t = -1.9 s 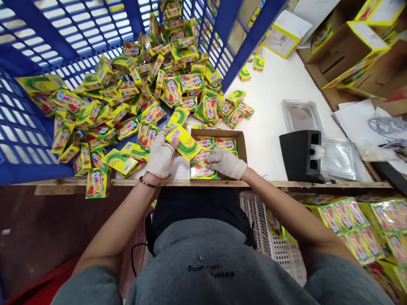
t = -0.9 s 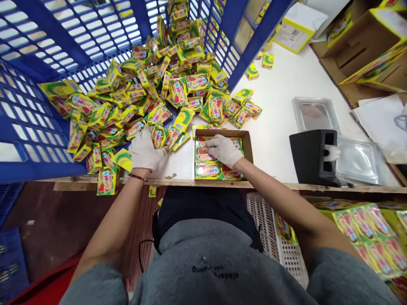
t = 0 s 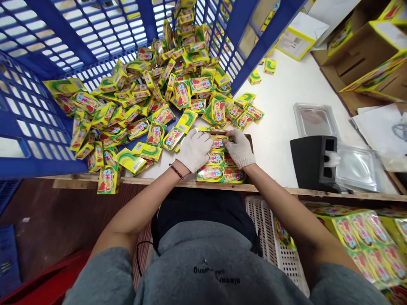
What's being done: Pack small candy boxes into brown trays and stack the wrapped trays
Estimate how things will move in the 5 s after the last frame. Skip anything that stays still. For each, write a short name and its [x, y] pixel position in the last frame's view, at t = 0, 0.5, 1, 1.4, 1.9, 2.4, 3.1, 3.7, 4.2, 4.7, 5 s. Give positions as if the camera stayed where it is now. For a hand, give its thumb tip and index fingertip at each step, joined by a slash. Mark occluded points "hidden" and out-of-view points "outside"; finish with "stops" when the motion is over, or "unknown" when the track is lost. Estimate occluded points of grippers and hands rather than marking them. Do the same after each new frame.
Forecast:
yellow-green candy box: [173, 138] [174, 137] [195, 131] [229, 144] [214, 157] stops
yellow-green candy box: [186, 142] [186, 142] [186, 142] [186, 142] [186, 142] [191, 143] [190, 143] [185, 141] [205, 143] [225, 134] [212, 141]
left hand: [210, 146]/[213, 146] [175, 147]/[171, 140] [191, 136]/[187, 130] [226, 145]/[228, 147] [221, 178]/[213, 178] [189, 155]/[191, 143] [199, 161]/[197, 165] [186, 151]/[180, 138] [197, 137]/[216, 139] [228, 138]/[224, 141] [219, 160]/[213, 165]
right hand: [223, 140]/[223, 135] [219, 145]/[214, 143] [209, 149]/[201, 145] [226, 136]/[220, 126] [232, 168]/[227, 167] [236, 172]/[231, 172] [219, 157]/[222, 161] [220, 158]/[222, 162] [219, 136]/[214, 125] unknown

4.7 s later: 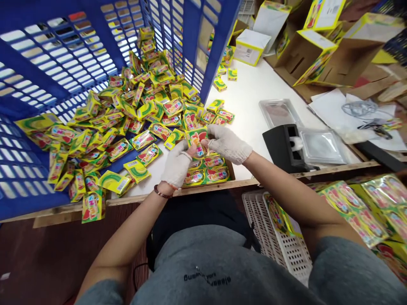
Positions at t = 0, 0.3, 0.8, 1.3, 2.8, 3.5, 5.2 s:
yellow-green candy box: [197, 141] [190, 150] [190, 150] hidden hidden hidden hidden
yellow-green candy box: [174, 139] [174, 139] [176, 134] [197, 128] hidden hidden hidden
yellow-green candy box: hidden hidden hidden hidden hidden [191, 112] [195, 151]
yellow-green candy box: hidden hidden hidden hidden hidden [220, 123] [217, 171]
left hand: [198, 144]/[198, 148] [199, 166]/[194, 171] [175, 147]/[172, 141] [203, 151]/[199, 150] [215, 155]/[213, 151] [193, 122]/[186, 104] [194, 150]/[185, 143]

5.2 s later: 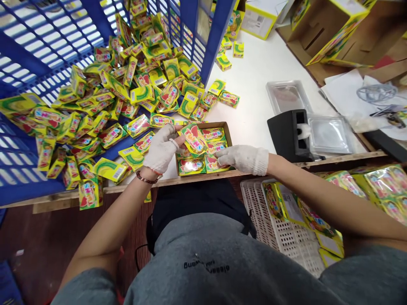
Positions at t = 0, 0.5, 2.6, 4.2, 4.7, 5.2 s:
yellow-green candy box: [193, 140] [208, 131] hidden hidden hidden hidden
yellow-green candy box: hidden hidden hidden [188, 139] [196, 164] [195, 166]
left hand: [192, 139]/[182, 131] [203, 140]/[192, 134] [208, 114]/[201, 111] [194, 131]/[185, 129] [190, 162]/[192, 163] [191, 167]/[189, 166]
right hand: [224, 166]/[220, 170] [215, 131]/[214, 128] [207, 91]/[213, 97] [204, 139]/[197, 131] [205, 160]/[202, 163] [204, 166]/[202, 163]

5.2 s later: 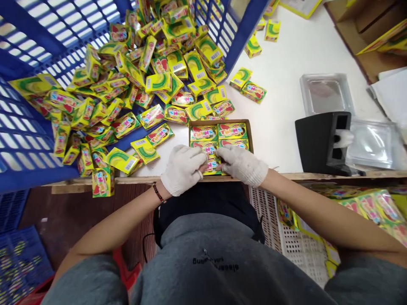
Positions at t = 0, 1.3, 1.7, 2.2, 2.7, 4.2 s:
yellow-green candy box: [160, 135] [212, 140] [206, 149] [203, 147] stops
yellow-green candy box: [151, 117] [151, 117] [151, 117] [147, 115] [201, 124] [206, 130]
left hand: [205, 164]/[203, 163] [203, 149]/[206, 136] [199, 153]/[200, 152] [173, 123]/[176, 110] [191, 131]/[191, 111] [198, 131]/[196, 125]
right hand: [218, 164]/[216, 160] [220, 130]/[213, 122] [212, 152]/[209, 149] [210, 153]/[207, 145] [212, 120]/[209, 104] [214, 120]/[210, 119]

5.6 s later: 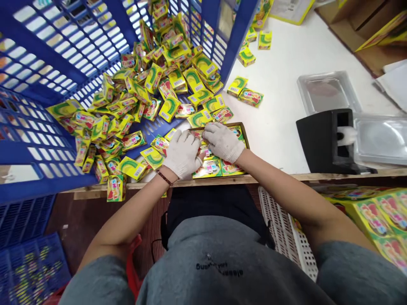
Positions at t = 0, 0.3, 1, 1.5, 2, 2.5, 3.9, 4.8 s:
yellow-green candy box: [172, 135] [172, 135] [180, 140] [194, 149] [202, 170] stops
yellow-green candy box: [160, 146] [160, 146] hidden hidden [171, 146] [197, 141] [201, 153] [201, 153]
yellow-green candy box: [153, 158] [153, 158] [153, 158] [153, 158] [153, 158] [153, 158] [194, 125] [197, 135]
yellow-green candy box: [132, 168] [132, 168] [132, 168] [132, 168] [132, 168] [132, 168] [132, 168] [147, 141]
left hand: [202, 153]/[199, 144] [198, 155]/[195, 158] [180, 149]/[179, 141] [177, 147]/[181, 139] [178, 155]/[163, 138] [200, 159]/[189, 126] [176, 130]/[182, 125] [163, 142]/[166, 145]
right hand: [206, 141]/[201, 140] [198, 148]/[192, 142] [194, 152]/[190, 143] [198, 145]/[191, 137] [201, 163]/[202, 164] [196, 140]/[198, 128] [198, 126]/[191, 115] [196, 134]/[191, 134]

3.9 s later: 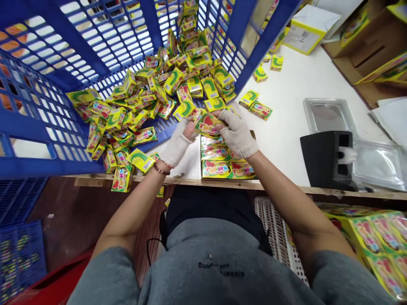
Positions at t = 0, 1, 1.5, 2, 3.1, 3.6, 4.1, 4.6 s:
yellow-green candy box: [211, 125] [211, 136] [214, 135] [214, 135] [214, 135] [214, 135] [214, 135] hidden
yellow-green candy box: [141, 160] [164, 134] [176, 128] [241, 150] [236, 152] stops
yellow-green candy box: hidden [155, 160] [155, 160] [155, 160] [214, 150] [217, 149] stops
yellow-green candy box: [184, 93] [184, 93] [184, 93] [184, 93] [184, 93] [184, 93] [186, 94] [241, 130]
left hand: [197, 126]/[199, 124] [179, 137]/[179, 141] [195, 132]/[190, 132] unknown
right hand: [215, 126]/[209, 116] [209, 135]/[203, 135] [209, 133]/[203, 122] [244, 144]/[236, 145] [238, 157]/[237, 149] [236, 146]/[231, 147] [234, 151]/[229, 139] [237, 126]/[230, 121]

